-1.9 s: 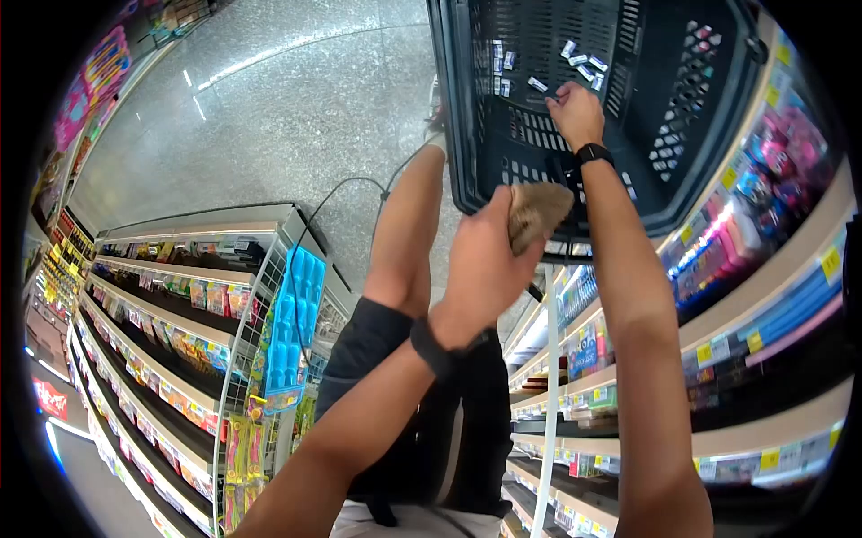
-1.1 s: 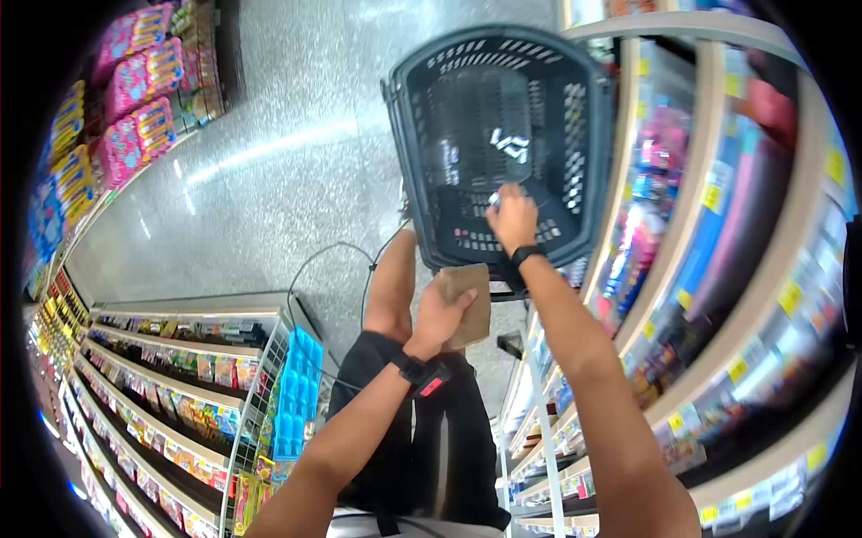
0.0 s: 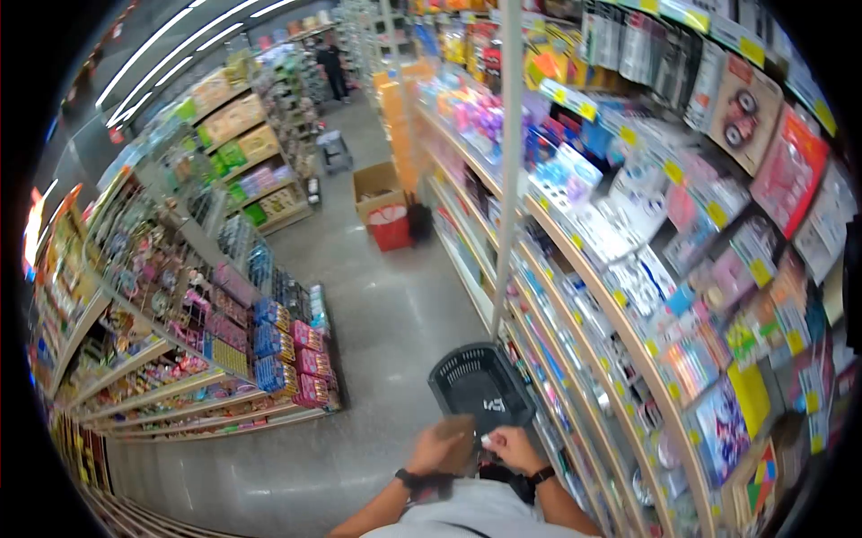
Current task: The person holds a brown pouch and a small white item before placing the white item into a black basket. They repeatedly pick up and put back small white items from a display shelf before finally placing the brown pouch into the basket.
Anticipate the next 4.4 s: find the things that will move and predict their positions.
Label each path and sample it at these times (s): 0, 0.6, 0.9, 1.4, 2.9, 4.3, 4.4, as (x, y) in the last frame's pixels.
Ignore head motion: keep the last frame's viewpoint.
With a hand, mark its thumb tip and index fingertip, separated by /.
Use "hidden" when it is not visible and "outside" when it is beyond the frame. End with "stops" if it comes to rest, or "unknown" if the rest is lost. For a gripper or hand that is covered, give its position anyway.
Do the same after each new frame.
brown cloth pouch: (455, 444) (468, 454) (475, 460) (487, 443) (479, 348) (506, 343) (505, 343)
small white eraser with blue label: (486, 440) (485, 457) (492, 459) (507, 445) (489, 366) (522, 350) (522, 349)
left hand: (464, 432)/(460, 420) (479, 451)/(482, 435) (487, 451)/(493, 441) (499, 439)/(498, 423) (485, 356)/(492, 340) (519, 343)/(525, 332) (519, 343)/(526, 332)
right hand: (483, 441)/(491, 440) (485, 460)/(489, 454) (490, 461)/(494, 452) (505, 447)/(509, 440) (485, 365)/(491, 360) (524, 355)/(532, 348) (523, 355)/(531, 348)

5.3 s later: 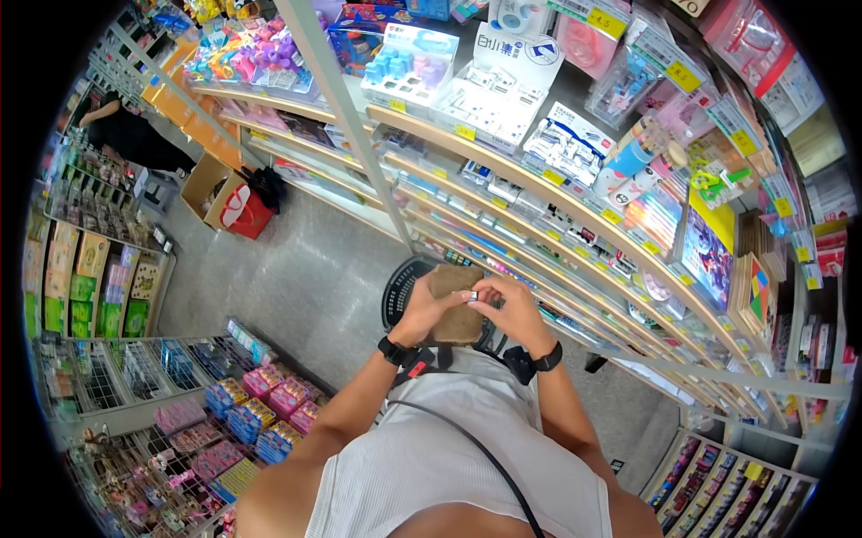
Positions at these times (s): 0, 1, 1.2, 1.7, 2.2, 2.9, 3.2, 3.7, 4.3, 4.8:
brown cloth pouch: (455, 303) (380, 314) (376, 306) (405, 302) (377, 268) (344, 226) (344, 229) (344, 227) (339, 231) (338, 238)
small white eraser with blue label: (470, 295) (389, 304) (388, 298) (417, 294) (388, 263) (355, 220) (356, 222) (355, 219) (350, 224) (347, 230)
small white wrapped eraser: hidden hidden hidden hidden (486, 101) (482, 103) (476, 93) (473, 93) (512, 94) (516, 113)
left hand: (469, 294)/(467, 274) (386, 301)/(382, 285) (384, 294)/(381, 278) (411, 288)/(406, 271) (383, 257)/(386, 245) (352, 215)/(361, 206) (352, 217)/(360, 209) (351, 214)/(358, 205) (346, 219)/(352, 208) (344, 225)/(350, 215)
right hand: (474, 299)/(477, 286) (463, 102)/(467, 99) (467, 95)/(462, 86) (460, 94)/(450, 90) (483, 93)/(488, 99) (480, 91)/(486, 102) (473, 80)/(478, 90) (471, 81)/(471, 90) (506, 91)/(512, 89) (503, 110)/(512, 107)

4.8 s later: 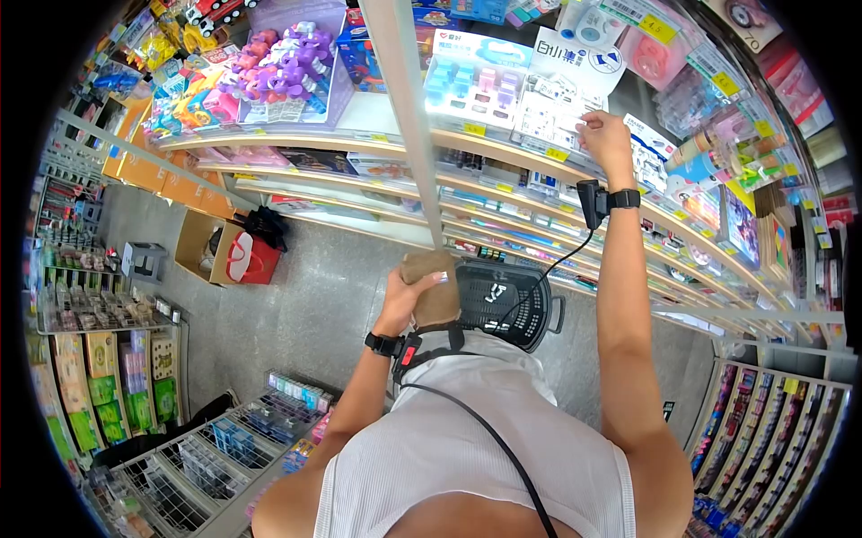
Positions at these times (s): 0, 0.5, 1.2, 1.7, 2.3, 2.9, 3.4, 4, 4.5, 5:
small white wrapped eraser: hidden hidden hidden hidden hidden hidden (556, 88) (565, 109) (566, 109) (542, 120)
right hand: (576, 123)/(581, 118) (577, 125)/(582, 117) (544, 132)/(547, 123) (597, 123)/(602, 112) (599, 135)/(605, 121) (595, 138)/(600, 132) (553, 91)/(558, 79) (567, 108)/(563, 90) (565, 114)/(565, 97) (542, 125)/(536, 114)

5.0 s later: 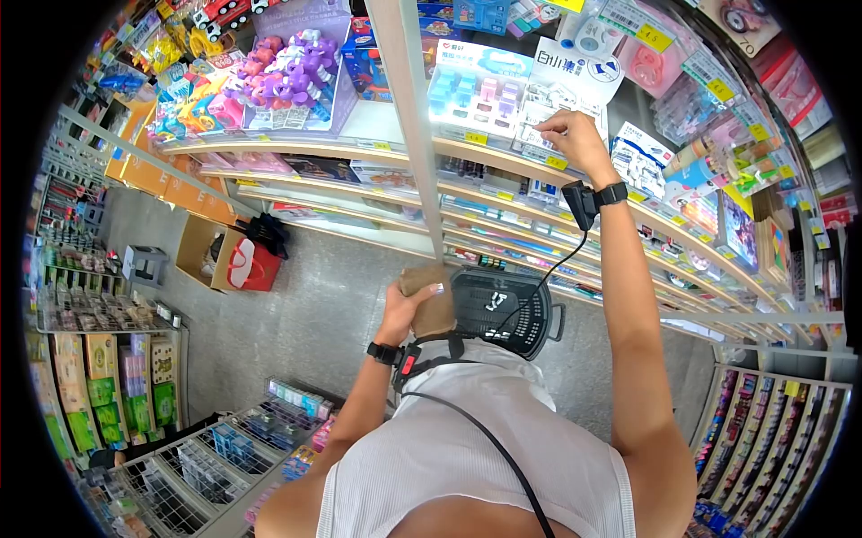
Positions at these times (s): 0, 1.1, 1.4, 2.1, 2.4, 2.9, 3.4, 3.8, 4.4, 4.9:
small white wrapped eraser: hidden (548, 94) (547, 89) (581, 126) (568, 136) hidden hidden hidden hidden hidden
right hand: (542, 134)/(537, 123) (545, 98)/(555, 91) (553, 95)/(557, 80) (572, 126)/(580, 122) (558, 133)/(567, 124) (562, 149)/(546, 132) (561, 155)/(551, 140) (570, 153)/(557, 136) (576, 130)/(583, 127) (569, 142)/(581, 136)

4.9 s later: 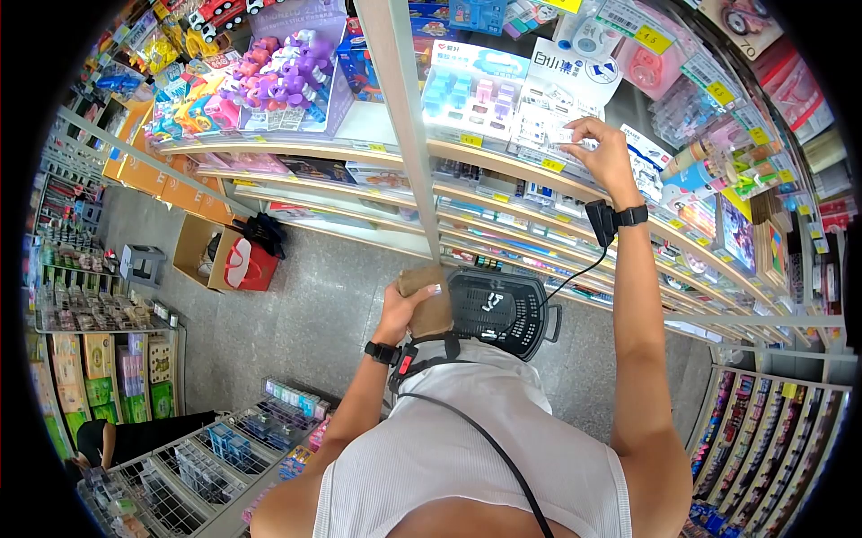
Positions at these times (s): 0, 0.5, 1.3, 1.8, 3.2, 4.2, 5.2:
right hand: (565, 144)/(577, 139) (545, 140)/(538, 128) (541, 143)/(534, 135) (541, 156)/(543, 145) (570, 85)/(575, 78) (564, 143)/(568, 135) (566, 150)/(566, 134)

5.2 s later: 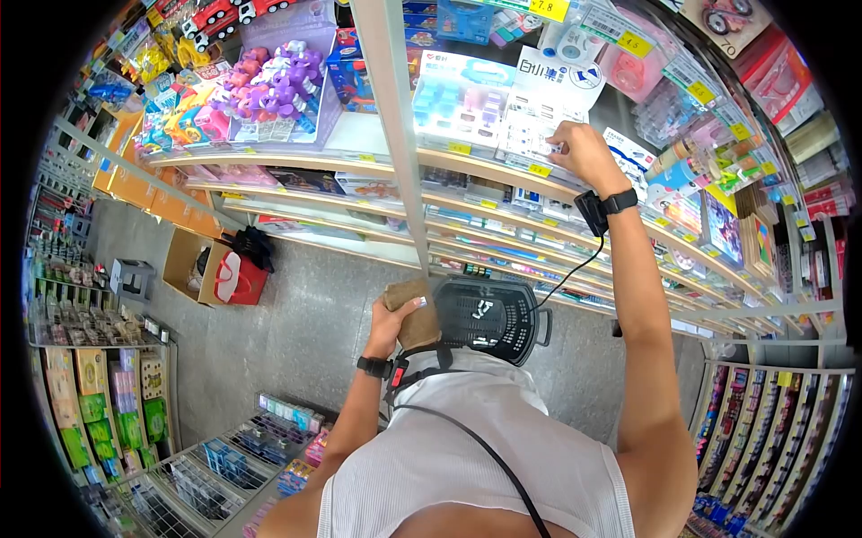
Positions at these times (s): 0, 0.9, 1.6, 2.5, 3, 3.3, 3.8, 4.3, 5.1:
right hand: (552, 155)/(552, 139) (553, 143)/(542, 130) (537, 108)/(538, 99) (549, 154)/(533, 147) (549, 171)/(554, 154) (556, 173)/(549, 153) (555, 173)/(547, 151) (554, 171)/(548, 147) (555, 152)/(562, 148)

